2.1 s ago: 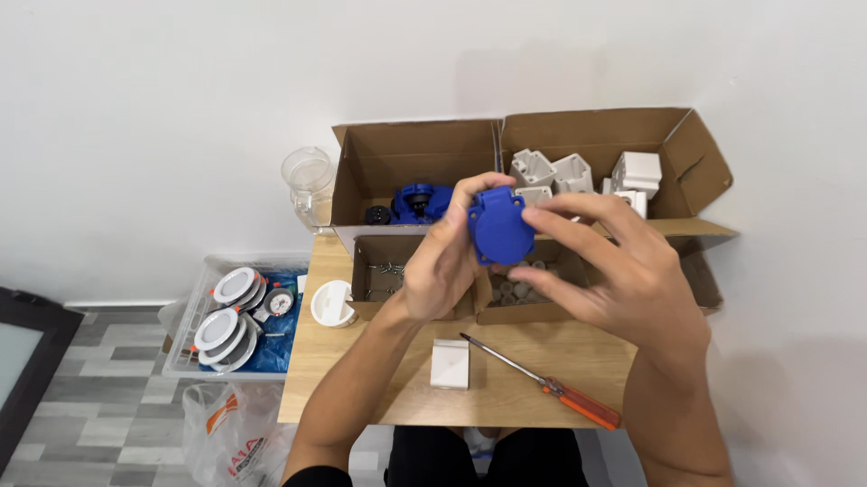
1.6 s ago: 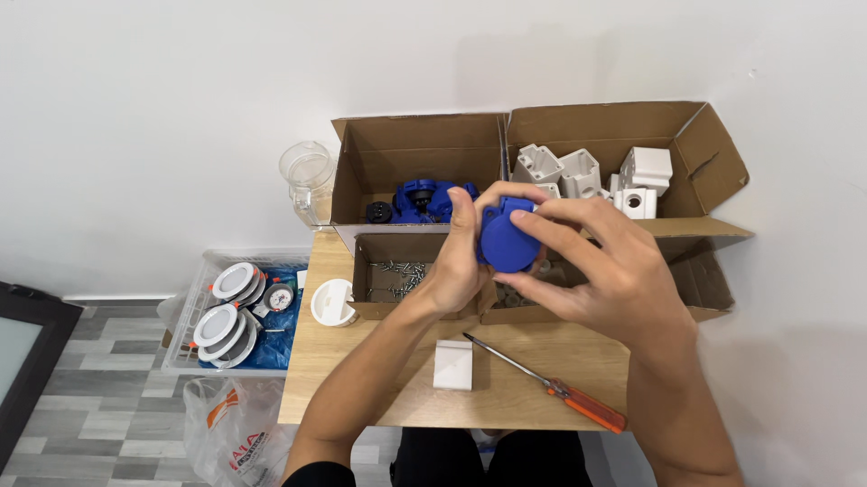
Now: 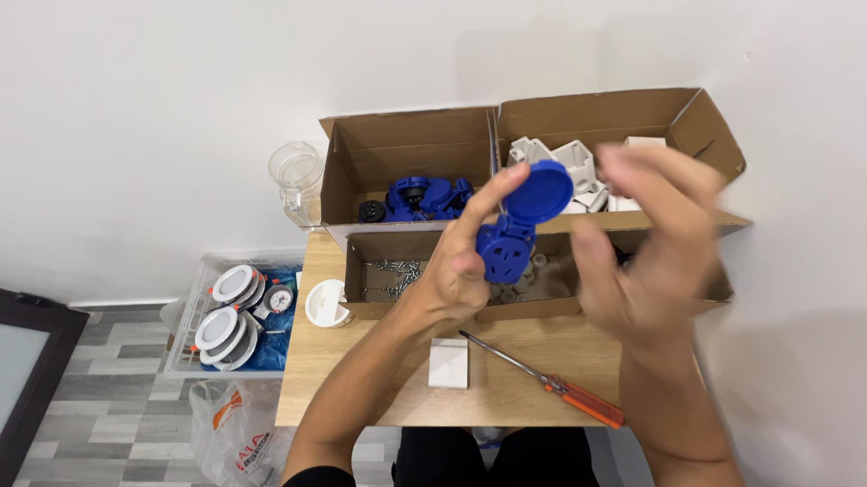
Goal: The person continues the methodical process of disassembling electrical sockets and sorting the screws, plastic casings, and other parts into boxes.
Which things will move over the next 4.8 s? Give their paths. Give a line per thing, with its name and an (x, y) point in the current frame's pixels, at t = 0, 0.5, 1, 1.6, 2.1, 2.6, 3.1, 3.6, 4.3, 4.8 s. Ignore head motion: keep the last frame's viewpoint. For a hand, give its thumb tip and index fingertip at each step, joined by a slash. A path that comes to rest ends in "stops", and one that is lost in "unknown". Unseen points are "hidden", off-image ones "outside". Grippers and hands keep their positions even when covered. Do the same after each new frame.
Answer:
blue socket with flip lid: (509, 246) (486, 238) (483, 243) (487, 232) (485, 236) (463, 236) (485, 243) (495, 227) (479, 223) (486, 215)
left hand: (460, 272)/(522, 178) (425, 249)/(484, 156) (427, 263)/(490, 164) (424, 242)/(498, 162) (410, 244)/(517, 206) (424, 225)/(498, 188) (472, 268)/(501, 187) (498, 296)/(486, 181) (511, 276)/(472, 180) (516, 279)/(478, 177)

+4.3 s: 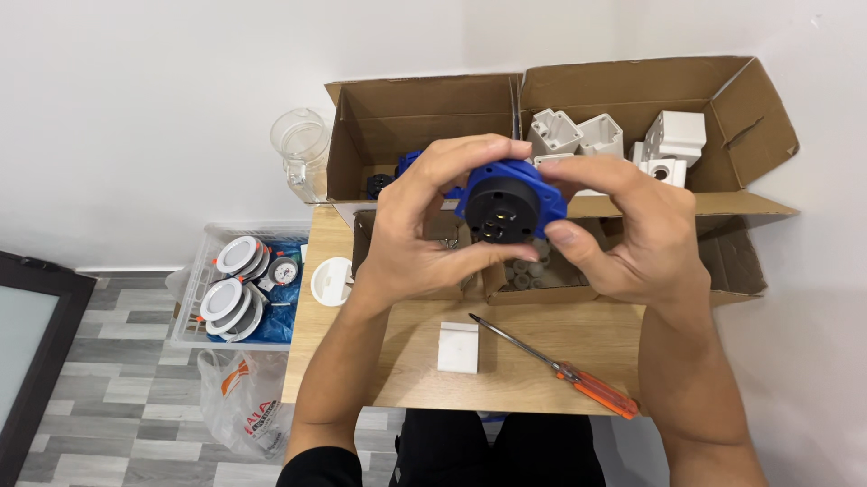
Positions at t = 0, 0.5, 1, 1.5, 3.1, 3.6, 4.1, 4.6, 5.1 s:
blue socket with flip lid: (508, 204) (515, 195) (510, 194) (505, 190) (525, 201) (453, 161) hidden hidden hidden
white plastic socket casing: (458, 348) (458, 348) (458, 348) (458, 348) (458, 348) (458, 348) (458, 331) (458, 308) (519, 214)
left hand: (542, 266)/(506, 153) (548, 270)/(512, 151) (516, 229)/(517, 168) (513, 232)/(503, 156) unknown
right hand: (557, 227)/(560, 173) (563, 203)/(570, 176) (550, 208)/(558, 192) (538, 223)/(555, 158) (544, 206)/(579, 177) (445, 333)/(430, 296) (466, 396)/(433, 350) (484, 351)/(434, 279) (514, 239)/(537, 191)

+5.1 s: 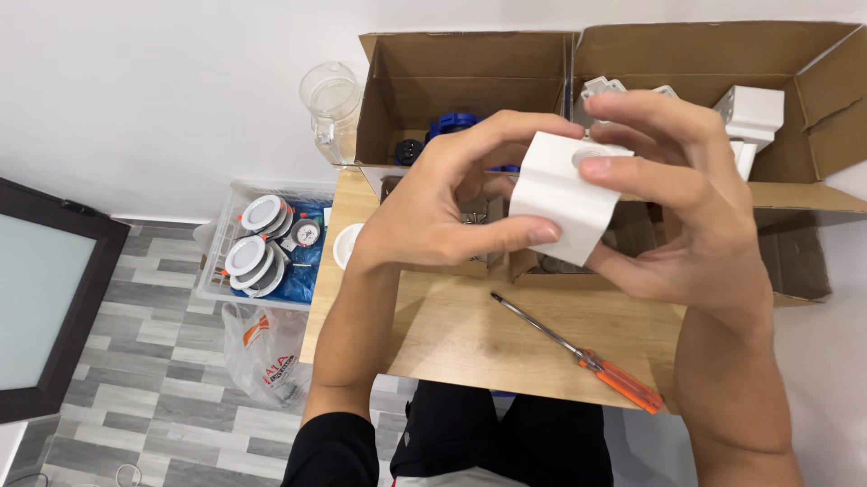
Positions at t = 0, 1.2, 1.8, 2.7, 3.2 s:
white plastic socket casing: (569, 196) (564, 160) (565, 179) (599, 166) (601, 170)
left hand: (559, 238)/(578, 145) (558, 234)/(565, 131) (563, 263)/(564, 122) (600, 251)/(600, 142) (597, 231)/(593, 164)
right hand: (558, 223)/(596, 171) (560, 240)/(624, 127) (580, 249)/(606, 142) (602, 213)/(647, 96) (647, 250)/(686, 79)

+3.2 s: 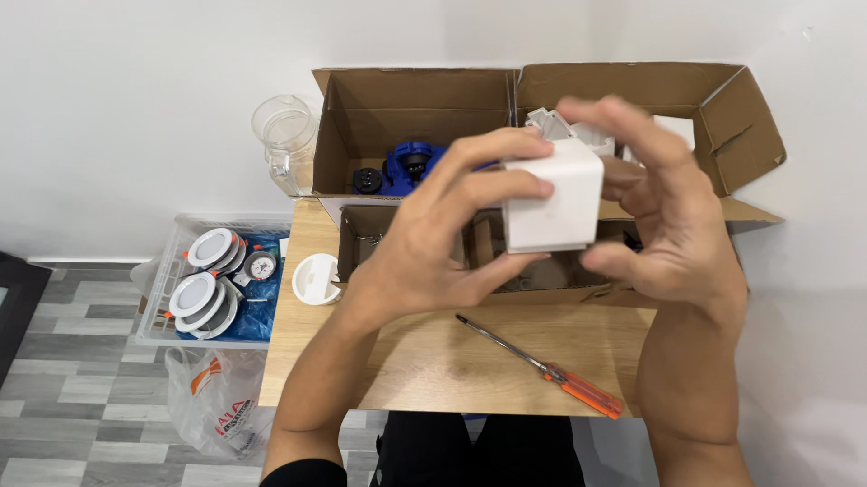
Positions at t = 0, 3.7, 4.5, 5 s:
assembled blue and white socket: hidden (240, 306) (401, 467) (451, 466)
left hand: (552, 252)/(545, 193) (239, 306)/(238, 297) (394, 478)/(413, 407) (448, 461)/(459, 423)
right hand: (598, 268)/(615, 117) (518, 452)/(518, 446) outside outside

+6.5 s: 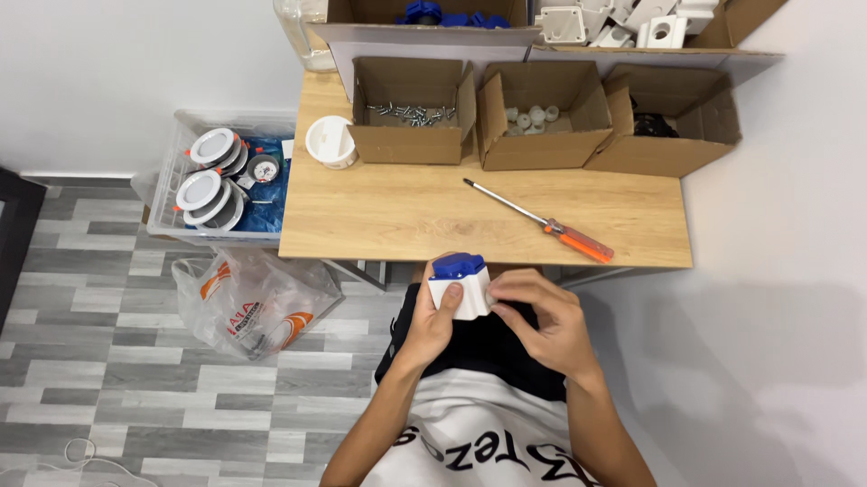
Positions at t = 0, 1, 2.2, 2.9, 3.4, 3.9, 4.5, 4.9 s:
assembled blue and white socket: (461, 285) (467, 233) (468, 192) (466, 187) (470, 199) stops
small white plastic cable gland: (490, 295) (504, 236) (565, 89) hidden hidden hidden hidden hidden
orange-handled screwdriver: (550, 226) (550, 226) (550, 226) (546, 232) (615, 276) (594, 278) (589, 274) (588, 270)
left hand: (456, 290)/(463, 265) (475, 240)/(465, 212) (479, 207)/(470, 168) (491, 214)/(462, 185) (493, 223)/(462, 202) (495, 226)/(461, 203) (495, 228)/(459, 212) (495, 229)/(458, 211)
right hand: (497, 311)/(492, 294) (510, 248)/(508, 232) (562, 108)/(563, 92) (564, 247)/(570, 230) (664, 280)/(661, 275) (644, 278)/(641, 274) (637, 264)/(627, 281) (624, 282)/(632, 274)

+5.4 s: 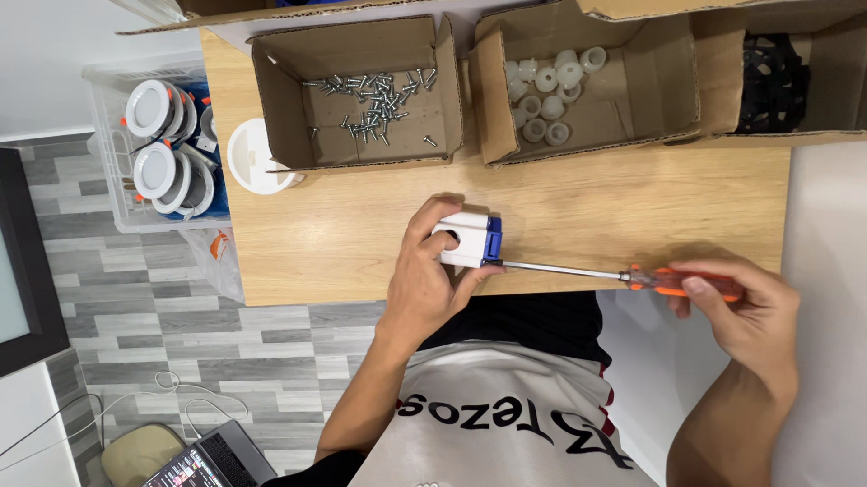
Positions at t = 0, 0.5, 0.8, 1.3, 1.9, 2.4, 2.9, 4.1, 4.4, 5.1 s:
assembled blue and white socket: (469, 239) (469, 241) (469, 240) (469, 240) (469, 240) (470, 240) (471, 241) (498, 282) (499, 277) (470, 292)
orange-handled screwdriver: (629, 277) (631, 277) (633, 278) (629, 283) (635, 276) (637, 281) (635, 282) (653, 261) (651, 254) (676, 252)
left hand: (504, 277)/(451, 255) (505, 277)/(452, 257) (506, 277)/(453, 258) (506, 278)/(452, 257) (505, 270)/(454, 252) (502, 269)/(455, 253) (503, 270)/(456, 252) (538, 287)/(526, 257) (534, 266)/(522, 235) (451, 232)/(438, 200)
right hand: (691, 288)/(680, 273) (700, 311)/(694, 253) (688, 299)/(685, 279) (696, 288)/(675, 272) (715, 299)/(697, 260) (685, 316)/(711, 298) (682, 317)/(694, 317) (695, 304)/(725, 325) (691, 304)/(723, 321) (726, 296)/(753, 279)

